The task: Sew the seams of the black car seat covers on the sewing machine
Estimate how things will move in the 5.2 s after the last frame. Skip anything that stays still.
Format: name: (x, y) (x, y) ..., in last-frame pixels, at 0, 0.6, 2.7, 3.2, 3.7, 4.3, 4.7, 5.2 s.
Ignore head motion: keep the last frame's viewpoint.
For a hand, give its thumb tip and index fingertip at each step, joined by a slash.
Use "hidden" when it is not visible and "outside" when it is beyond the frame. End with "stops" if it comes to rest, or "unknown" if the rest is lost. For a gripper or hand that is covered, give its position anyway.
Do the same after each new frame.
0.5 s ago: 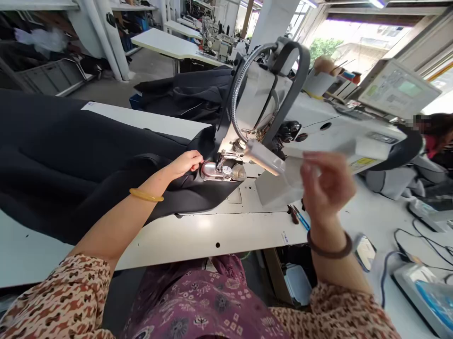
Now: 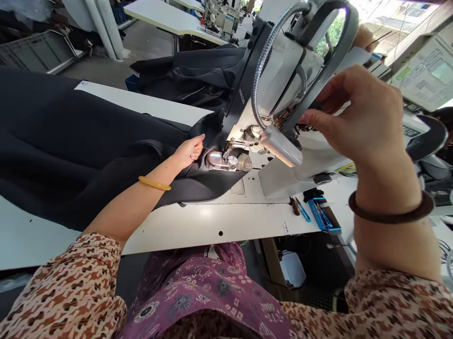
red sewing thread: (209, 147) (196, 160) (229, 167) (228, 169) (226, 173) (231, 174) (226, 171) (215, 173)
left hand: (209, 132)/(194, 147) (181, 150)/(171, 168) (228, 174)/(222, 181) (231, 178)/(225, 184) (227, 182)/(224, 188) (231, 183)/(230, 187) (224, 186)/(222, 189) (210, 156)/(209, 157)

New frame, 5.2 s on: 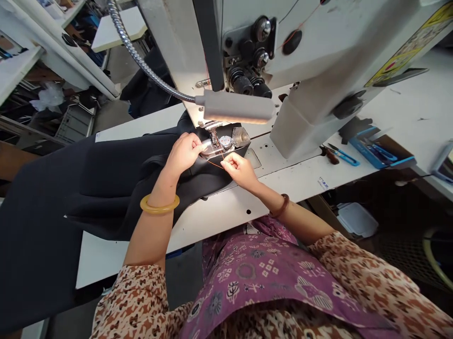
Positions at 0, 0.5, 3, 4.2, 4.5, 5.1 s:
black car seat cover: (144, 179) (144, 179) (140, 183) (155, 186) (159, 184) (167, 181)
red sewing thread: (212, 162) (216, 161) (210, 141) (229, 161) stops
left hand: (202, 147)/(201, 149) (204, 145)/(203, 149) (182, 158)/(181, 162) (214, 221)/(220, 220) (216, 227)/(221, 226) (256, 203)/(243, 176)
right hand: (222, 163)/(228, 168) (221, 163)/(226, 168) (249, 130)/(241, 129) (244, 171)/(236, 173) (242, 176)/(250, 181) (252, 185)/(251, 186)

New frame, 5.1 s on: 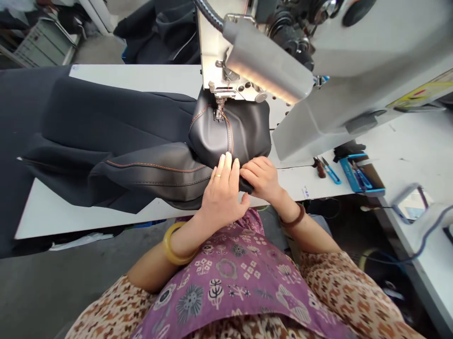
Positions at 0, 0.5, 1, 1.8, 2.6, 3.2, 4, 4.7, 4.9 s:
black car seat cover: (149, 146) (154, 148) (158, 148) (164, 138) (165, 134) (161, 134) stops
brown-handled awl: (320, 169) (320, 169) (320, 169) (320, 169) (320, 169) (291, 169) (235, 169) stops
red sewing thread: (231, 139) (238, 141) (233, 134) (229, 120) stops
left hand: (241, 193)/(237, 163) (228, 165)/(232, 168) (225, 174)/(227, 155) (223, 152)/(218, 142) (218, 152)/(233, 141) (219, 158)/(233, 145) stops
right hand: (243, 175)/(240, 176) (244, 174)/(246, 172) (251, 168)/(252, 153) (226, 139)/(217, 122) (299, 163)/(290, 160) unknown

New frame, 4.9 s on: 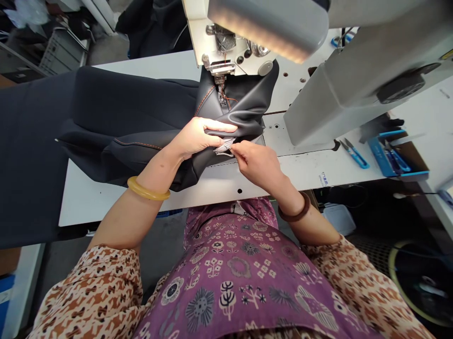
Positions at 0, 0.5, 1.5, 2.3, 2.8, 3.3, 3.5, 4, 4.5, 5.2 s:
black car seat cover: (157, 124) (155, 124) (149, 122) (162, 118) (165, 118) (165, 117) (166, 117) (165, 115) (162, 118) (159, 122)
brown-handled awl: (241, 155) (239, 156) (249, 145) (265, 114) (254, 142) (250, 142) (250, 142) (249, 144) (248, 146) (247, 149)
red sewing thread: (229, 100) (229, 100) (237, 143) hidden hidden hidden hidden hidden hidden (234, 143)
left hand: (221, 145)/(235, 129) (221, 145)/(235, 129) (234, 143)/(242, 134) (217, 131)/(223, 117) (230, 133)/(225, 117) (229, 133)/(226, 117) (229, 134)/(227, 116) (231, 135)/(228, 117) (230, 137)/(230, 125) (231, 138)/(232, 125)
right hand: (236, 152)/(233, 158) (234, 152)/(228, 154) (243, 141)/(235, 147) (236, 101)/(235, 124) (242, 137)/(234, 139) (236, 140)/(226, 137) (236, 139)/(226, 138) (235, 134)/(233, 149) unknown

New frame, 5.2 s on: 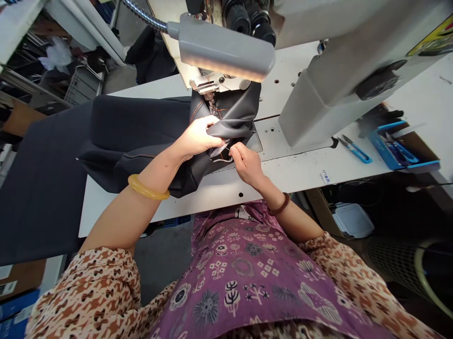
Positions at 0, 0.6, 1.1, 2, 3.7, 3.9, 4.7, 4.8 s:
black car seat cover: (159, 137) (159, 136) (154, 136) (156, 138) (163, 133) (160, 133) (138, 131) (137, 130)
brown-handled awl: (237, 154) (234, 153) (271, 195) hidden (238, 152) (240, 156) (245, 175) (245, 171)
red sewing thread: (228, 150) (225, 154) (233, 153) (230, 153) (227, 148) (236, 152) (243, 153) (243, 150)
left hand: (224, 145)/(224, 134) (223, 145)/(222, 134) (225, 146)/(222, 140) (224, 148)/(216, 140) (222, 145)/(218, 134) (226, 149)/(218, 141) (193, 131)/(207, 129) (189, 122)/(201, 125)
right hand: (232, 148)/(230, 157) (229, 142)/(231, 158) (263, 180)/(255, 191) (231, 148)/(236, 153) (230, 146)/(231, 153) (244, 158)/(245, 160) (252, 165)/(252, 175) (250, 158)/(254, 170)

